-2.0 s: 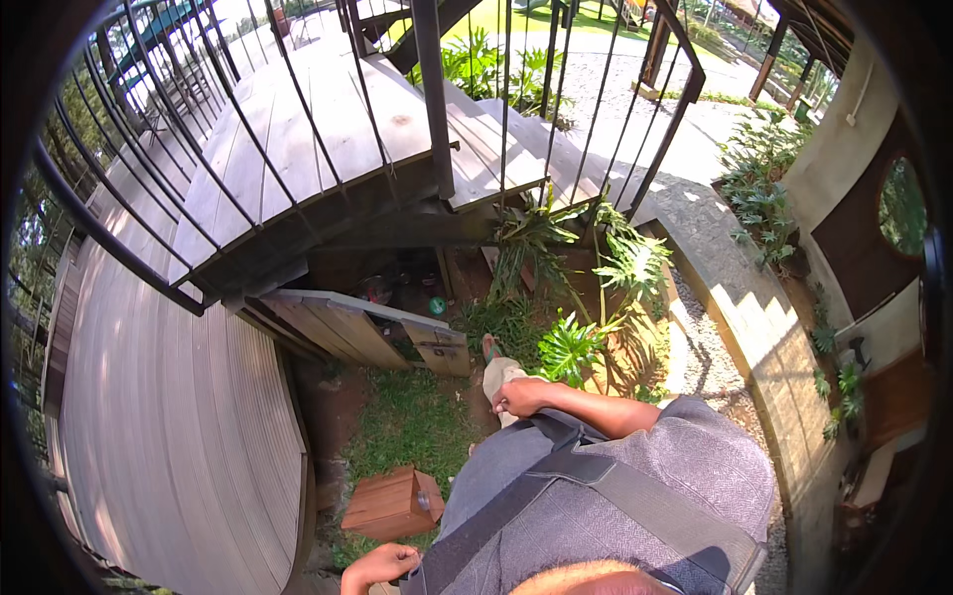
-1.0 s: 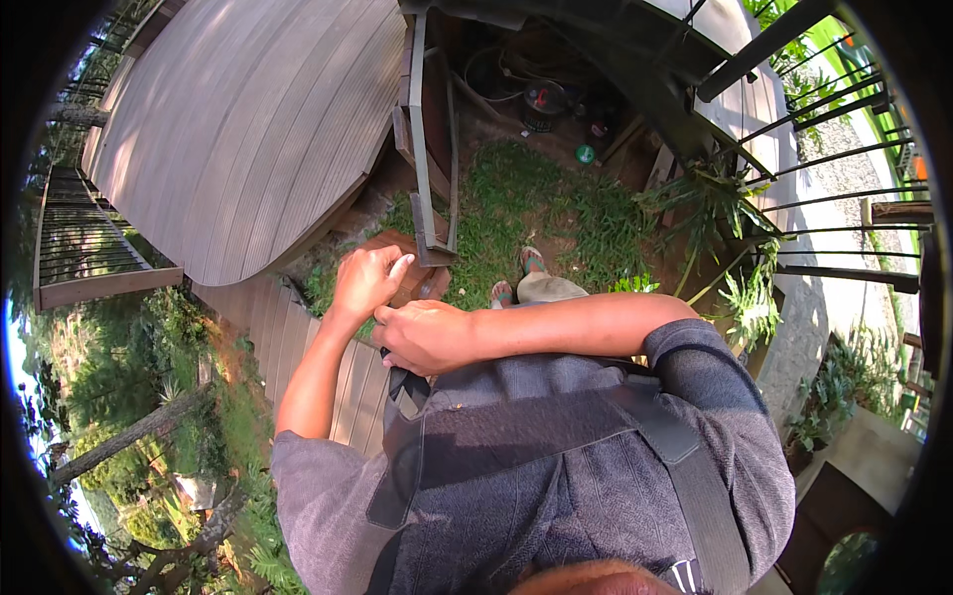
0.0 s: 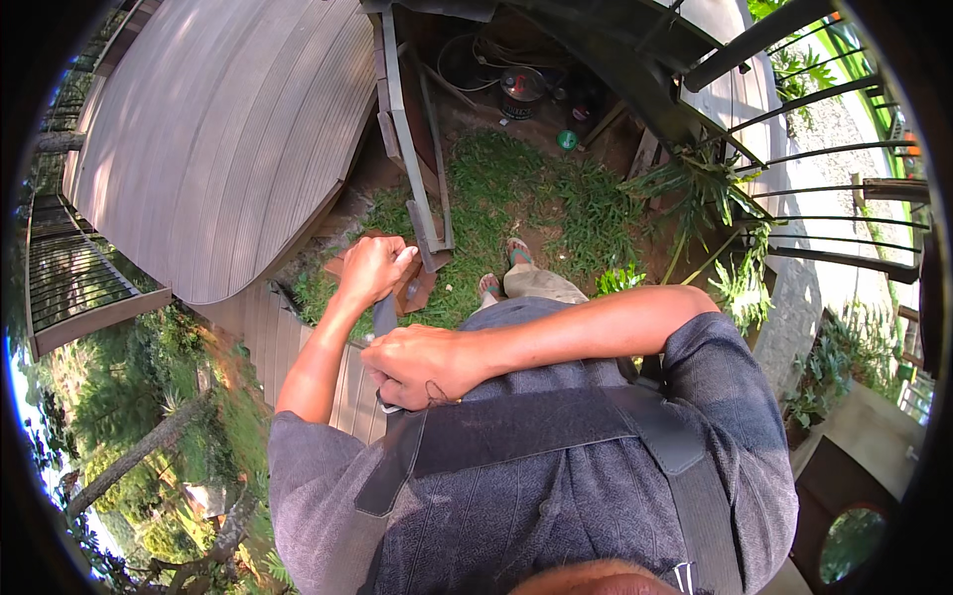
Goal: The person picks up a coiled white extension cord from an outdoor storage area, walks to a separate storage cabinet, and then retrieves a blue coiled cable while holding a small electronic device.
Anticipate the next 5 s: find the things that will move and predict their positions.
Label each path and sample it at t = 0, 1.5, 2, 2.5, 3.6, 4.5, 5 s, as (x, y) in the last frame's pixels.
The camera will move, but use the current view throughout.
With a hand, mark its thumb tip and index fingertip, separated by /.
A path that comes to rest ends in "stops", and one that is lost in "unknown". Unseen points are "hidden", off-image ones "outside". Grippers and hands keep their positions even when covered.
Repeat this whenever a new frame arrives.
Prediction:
left hand: (415, 248)/(398, 257) (369, 147)/(334, 169) (378, 134)/(347, 141) (365, 131)/(336, 161) (370, 134)/(350, 143) (358, 164)/(338, 178) unknown
right hand: (395, 389)/(398, 375) (569, 152)/(578, 140) (533, 154)/(535, 148) (535, 154)/(536, 149) (530, 149)/(532, 145) (529, 124)/(528, 119) (483, 44)/(495, 33)

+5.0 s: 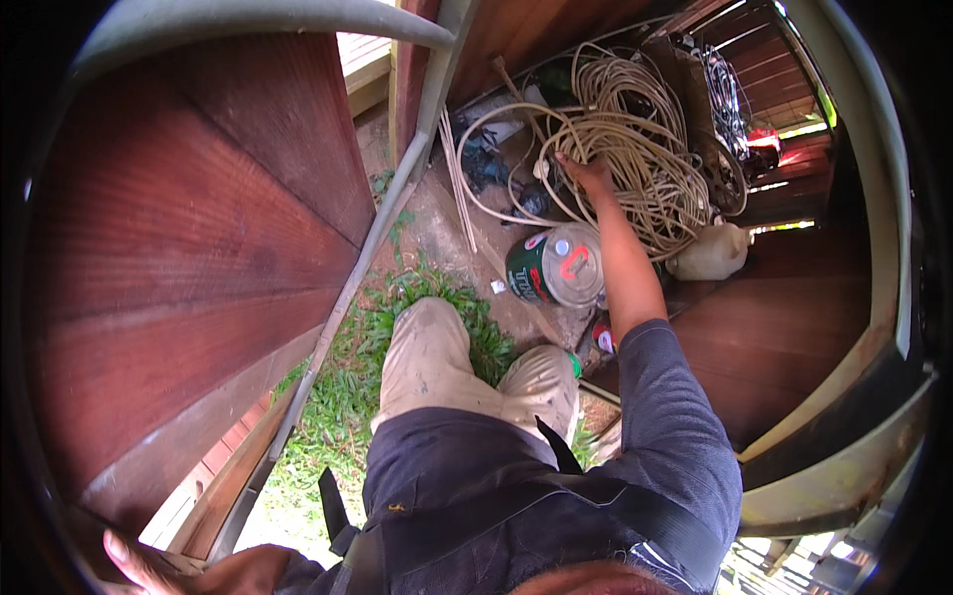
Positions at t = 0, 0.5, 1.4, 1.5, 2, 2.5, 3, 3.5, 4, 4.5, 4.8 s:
coiled white extension cord: (633, 171) (638, 167) (727, 264) (727, 290) (705, 316) (705, 300) (689, 242) (704, 237) (698, 258) (684, 233) (688, 224)
right hand: (557, 153)/(587, 147) (558, 138)/(613, 154) (747, 315)/(751, 304) (718, 340)/(730, 325) (718, 355)/(723, 344) (718, 331)/(717, 325) (705, 300)/(707, 289) (742, 277)/(740, 282) (760, 289)/(757, 293) (763, 309)/(759, 314) (765, 317)/(761, 319)

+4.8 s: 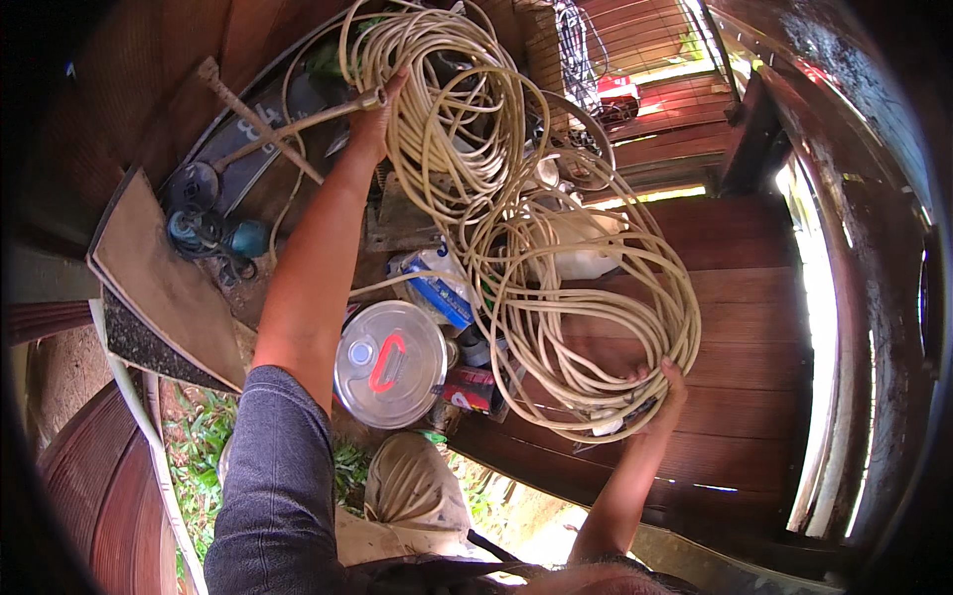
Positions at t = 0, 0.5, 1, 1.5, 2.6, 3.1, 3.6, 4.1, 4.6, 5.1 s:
coiled white extension cord: (543, 260) (564, 269) (572, 281) (564, 268) (566, 257) (583, 293) (601, 313) (683, 561) outside outside
left hand: (405, 71)/(388, 74) (549, 128)/(543, 122) (610, 359)/(583, 305) (613, 343)/(567, 273) (482, 140)/(436, 112) (615, 337)/(587, 282) (663, 408)/(641, 334) outside/(660, 568) outside/(336, 574) outside/(367, 594)
right hand: (667, 358)/(660, 355) (668, 347)/(659, 348) (667, 339)/(639, 324) (655, 301)/(632, 284) (646, 306)/(613, 276) (644, 328)/(615, 307) (650, 350)/(659, 303) outside/(706, 516) outside outside

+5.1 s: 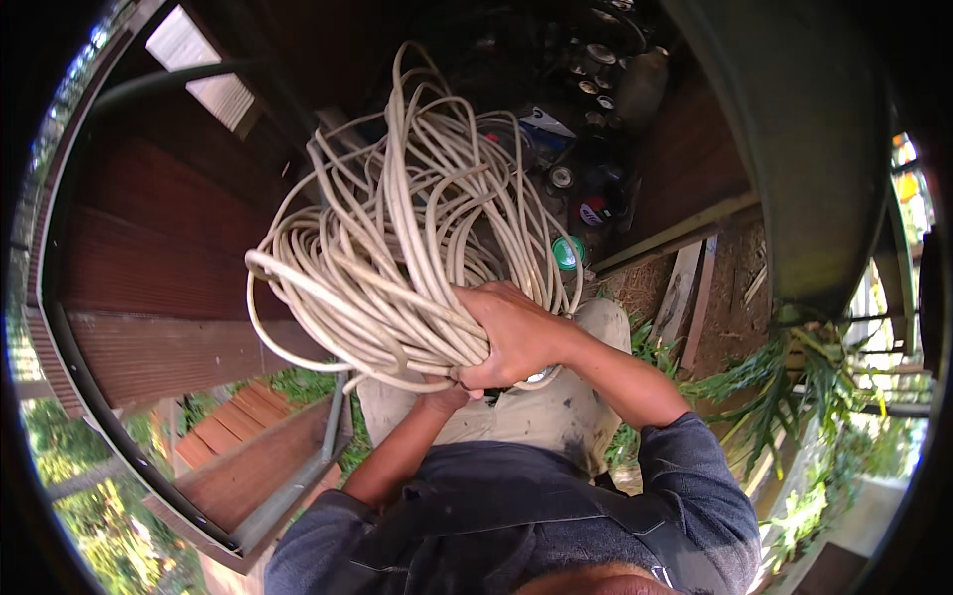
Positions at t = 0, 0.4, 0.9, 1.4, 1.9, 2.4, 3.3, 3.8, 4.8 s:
wooden plank door with grey metal frame: (171, 283) (171, 283) (171, 283) (171, 283) (171, 283) (171, 283) (171, 283) (180, 353) hidden
coiled white extension cord: (410, 245) (396, 268) (388, 476) outside hidden hidden hidden hidden hidden
left hand: (486, 383)/(452, 314) (512, 404)/(474, 343) outside/(560, 539) outside unknown
right hand: (464, 365)/(439, 307) (453, 400)/(429, 342) outside/(441, 557) unknown

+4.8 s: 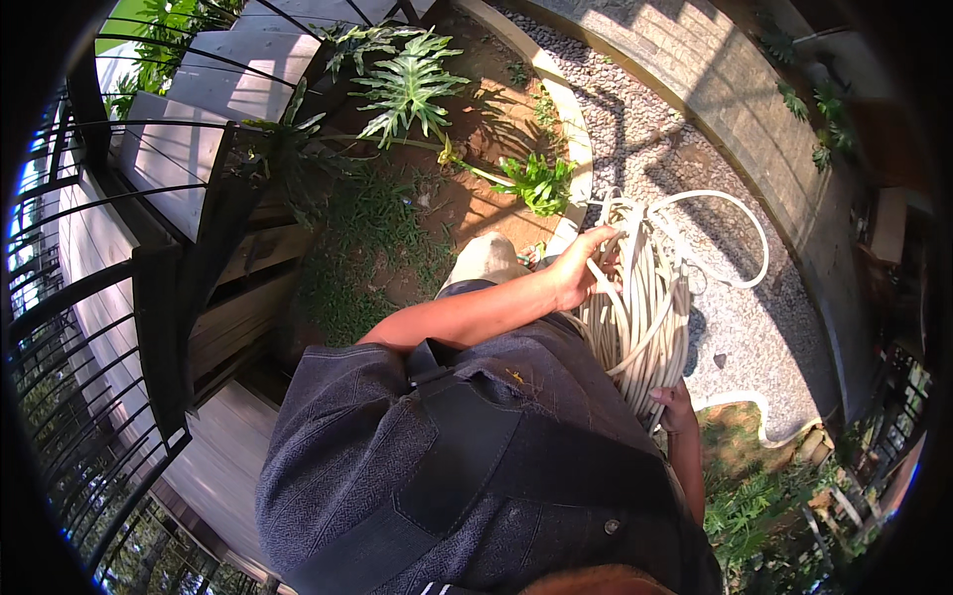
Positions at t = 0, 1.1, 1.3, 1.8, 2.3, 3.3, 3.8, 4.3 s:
coiled white extension cord: (637, 305) outside outside hidden hidden hidden hidden hidden
left hand: (612, 228)/(619, 235) outside outside unknown
right hand: (651, 393)/(648, 355) outside outside unknown

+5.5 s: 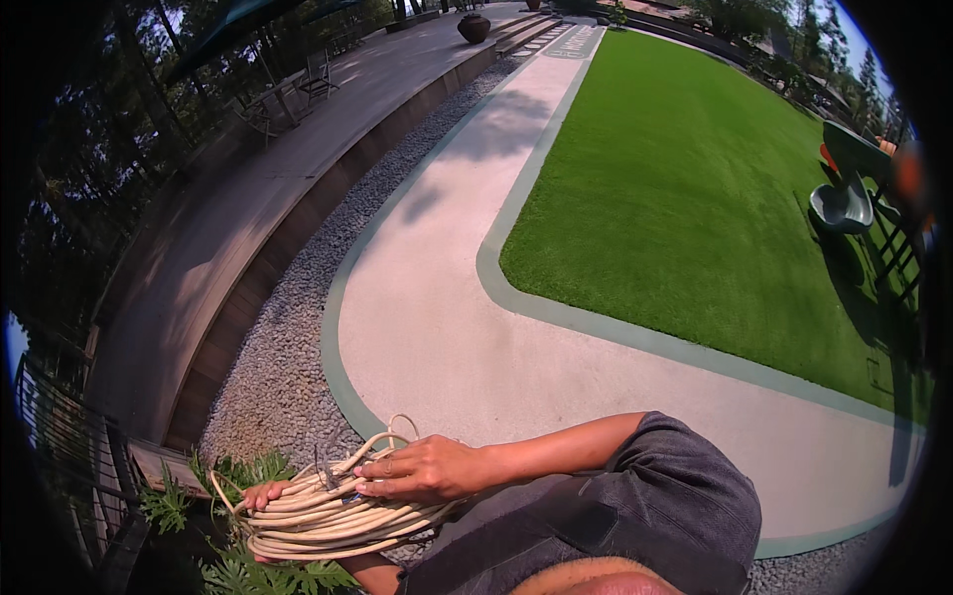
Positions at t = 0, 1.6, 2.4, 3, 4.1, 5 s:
coiled white extension cord: (343, 506) (209, 316) (160, 370) hidden hidden hidden
grey-brown wooden cabinet door: hidden (164, 438) (164, 438) (137, 458) (141, 420) (133, 410)
left hand: (258, 558)/(239, 494) (192, 345)/(186, 339) (152, 377)/(153, 374) unknown
right hand: (399, 493)/(362, 483) (236, 272)/(233, 277) (209, 331)/(212, 334) (151, 467)/(149, 474) (151, 401)/(147, 401) (143, 388)/(137, 393)

